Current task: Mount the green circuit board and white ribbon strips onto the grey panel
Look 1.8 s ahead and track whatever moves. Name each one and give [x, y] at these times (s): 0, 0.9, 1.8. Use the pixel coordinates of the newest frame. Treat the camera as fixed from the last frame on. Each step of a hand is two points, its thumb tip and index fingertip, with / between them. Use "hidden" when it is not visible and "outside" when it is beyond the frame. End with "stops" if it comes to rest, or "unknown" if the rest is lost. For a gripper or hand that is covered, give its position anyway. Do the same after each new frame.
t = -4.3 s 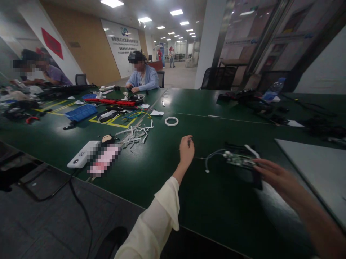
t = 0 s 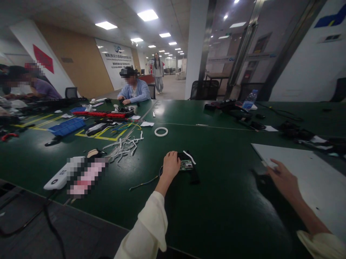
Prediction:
grey metal panel: [312, 183] [293, 200] [315, 216]
green circuit board in black housing with cables: [185, 165] [185, 165] [180, 180]
left hand: [179, 157]/[179, 153] [182, 159]/[179, 152] [176, 190]/[180, 162]
right hand: [270, 169]/[273, 160] [218, 183]/[212, 175] [216, 184]/[210, 175]

